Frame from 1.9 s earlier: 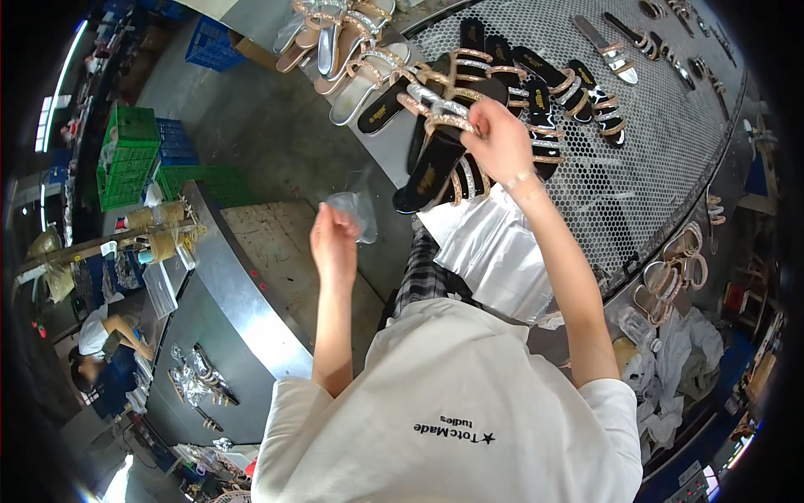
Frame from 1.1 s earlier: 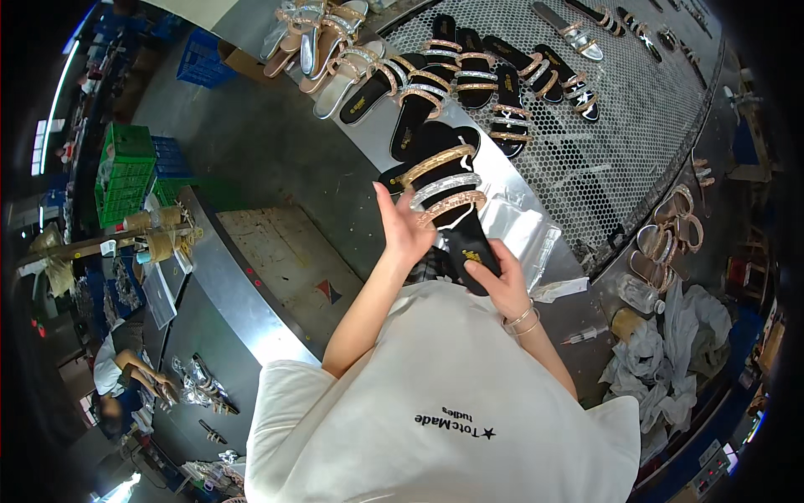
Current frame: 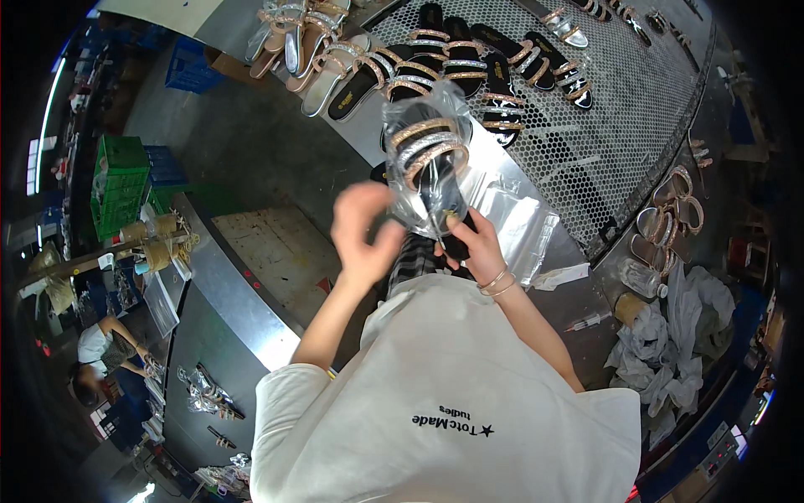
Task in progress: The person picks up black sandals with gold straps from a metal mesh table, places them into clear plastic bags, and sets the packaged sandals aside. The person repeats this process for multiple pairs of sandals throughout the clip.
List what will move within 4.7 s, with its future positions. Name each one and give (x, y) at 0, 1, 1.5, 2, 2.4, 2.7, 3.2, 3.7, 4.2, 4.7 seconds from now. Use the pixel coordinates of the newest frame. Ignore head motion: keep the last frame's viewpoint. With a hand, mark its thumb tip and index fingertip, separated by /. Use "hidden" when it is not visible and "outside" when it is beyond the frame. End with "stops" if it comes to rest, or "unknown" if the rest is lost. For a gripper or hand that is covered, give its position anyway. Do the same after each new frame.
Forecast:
black sandal with gold straps: (433, 176) (417, 229) (235, 291) (209, 385) hidden hidden hidden hidden hidden hidden
black sandal with gold straps: (381, 172) (441, 175) (210, 290) (211, 369) hidden hidden hidden hidden hidden hidden
black sandal with gold straps: (501, 101) (501, 101) (501, 101) (505, 99) (600, 205) (558, 283) (546, 274) stops
clear plastic bag: (425, 157) (399, 191) (233, 269) (205, 385) hidden hidden hidden hidden hidden hidden
clear plastic bag: hidden hidden hidden hidden (511, 232) (504, 232) (509, 232) (480, 237) (467, 234) (464, 236)
left hand: (400, 226)/(383, 193) (422, 234)/(416, 204) (230, 324)/(236, 292) (383, 211)/(385, 199) (517, 246)/(513, 233) (514, 247)/(510, 238) (501, 233)/(500, 233) (470, 223)/(469, 223) (458, 212)/(459, 218) (449, 211)/(449, 218)
right hand: (450, 220)/(443, 219) (439, 136)/(450, 141) (494, 133)/(498, 128) (525, 119)/(518, 126) (632, 165)/(624, 166) (565, 260)/(572, 260) (526, 243)/(533, 238) (477, 232)/(484, 228) (473, 236)/(478, 231) (454, 237)/(466, 221)

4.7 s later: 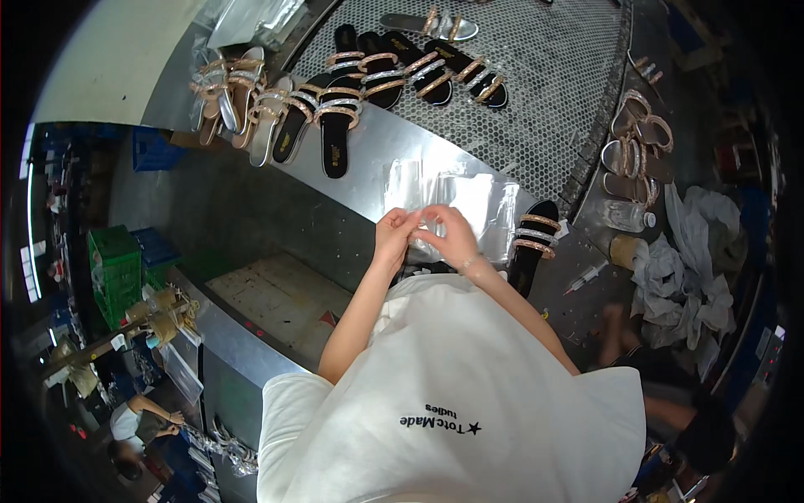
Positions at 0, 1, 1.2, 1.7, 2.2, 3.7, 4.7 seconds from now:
black sandal with gold straps: (533, 245) (458, 221) (452, 221) (418, 214) (359, 163) (281, 114) (281, 114)
black sandal with gold straps: (379, 70) (379, 70) (379, 70) (379, 70) (379, 70) (536, 246) (541, 248)
clear plastic bag: (431, 229) (422, 225) (423, 223) (403, 204) (349, 158) (281, 119) (281, 119)
clear plastic bag: hidden hidden hidden hidden hidden (467, 215) (436, 217)
left hand: (409, 210)/(411, 216) (402, 191)/(413, 198) (402, 194)/(410, 198) (432, 245)/(439, 231) (361, 227)/(350, 204) (476, 226)/(471, 220) (387, 212)/(398, 222)
right hand: (420, 233)/(428, 214) (495, 257)/(497, 231) (490, 248)/(484, 225) (446, 238)/(442, 215) (378, 205)/(385, 185) (530, 228)/(537, 220) (439, 222)/(446, 223)

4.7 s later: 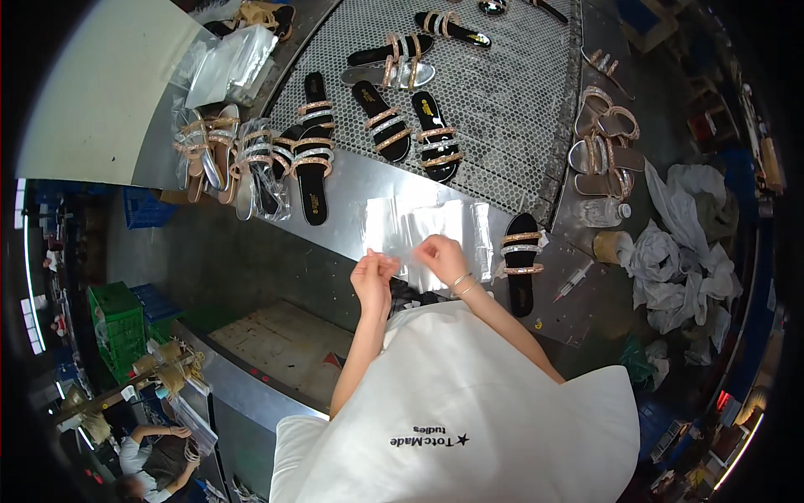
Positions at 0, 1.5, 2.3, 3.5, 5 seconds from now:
black sandal with gold straps: (520, 262) (406, 239) (266, 147) (295, 159) (295, 159)
black sandal with gold straps: (317, 108) (317, 108) (317, 108) (465, 149) (518, 253)
clear plastic bag: (412, 249) (389, 230) (265, 141) (294, 162) (294, 162)
clear plastic bag: hidden hidden hidden (419, 235) (398, 242)
left hand: (367, 251)/(378, 259) (416, 258)/(418, 249) (296, 186)/(273, 160) (405, 233)/(396, 220) (365, 244)/(368, 253)
right hand: (417, 254)/(424, 253) (434, 266)/(428, 243) (325, 126)/(325, 125) (489, 102)/(487, 89) (405, 252)/(410, 250)

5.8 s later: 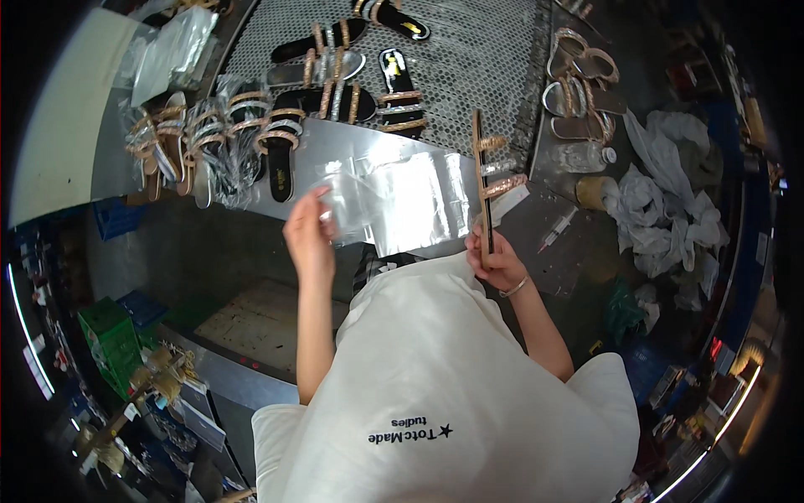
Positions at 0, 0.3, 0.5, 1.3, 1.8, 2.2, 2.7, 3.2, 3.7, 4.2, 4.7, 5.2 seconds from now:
black sandal with gold straps: (486, 182) (395, 197) (384, 209) (250, 151) (249, 147) (281, 156) stops
black sandal with gold straps: (327, 103) (327, 103) (327, 103) (327, 103) (341, 74) (503, 140) (507, 214) (510, 213) (510, 213) (509, 211) (444, 232) (378, 174)
clear plastic bag: (352, 207) (364, 211) (349, 223) (251, 156) (251, 151) (283, 157) stops
clear plastic bag: hidden hidden hidden hidden hidden hidden (423, 203) (412, 217) (391, 223) (380, 232) (407, 233) (383, 179)
left hand: (309, 197)/(325, 191) (336, 194)/(345, 187) (337, 196)/(344, 191) (247, 168)/(226, 163) (241, 165)/(214, 163) (289, 182)/(266, 168) (433, 202)/(424, 198) (393, 215)/(398, 215) (354, 225)/(355, 225) (342, 215)/(350, 230) (391, 196)/(400, 198) (434, 263)/(436, 249)
right hand: (490, 255)/(477, 235) (445, 227)/(439, 204) (442, 224)/(429, 203) (300, 197)/(294, 171) (368, 57)/(377, 63) (523, 113)/(530, 112) (488, 196)/(493, 187) (409, 223)/(411, 203) (406, 216)/(410, 213) (496, 253)/(519, 247) (480, 257)/(482, 234) (398, 218)/(404, 192)

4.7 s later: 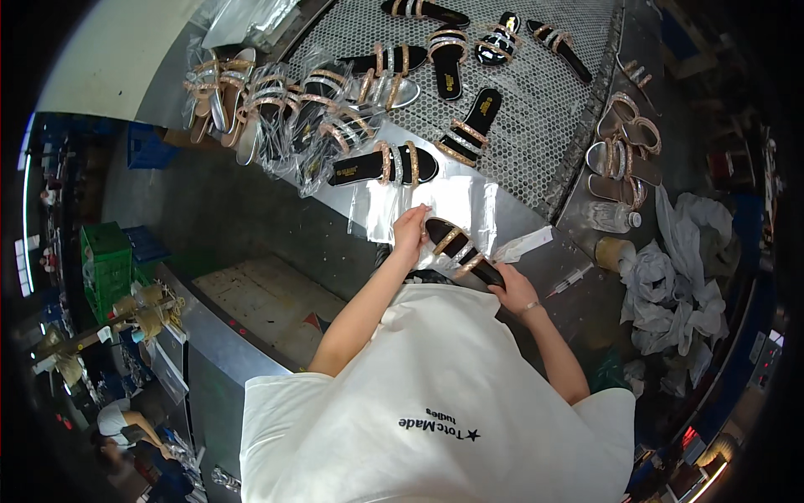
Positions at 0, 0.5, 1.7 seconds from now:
black sandal with gold straps: (465, 253) (423, 179) (308, 129)
clear plastic bag: (430, 245) (426, 186) (308, 135)
left hand: (425, 206)/(432, 211) (452, 275)/(458, 261) (325, 158)/(309, 141)
right hand: (491, 287)/(498, 266) (428, 226)/(440, 204) (402, 142)/(409, 150)

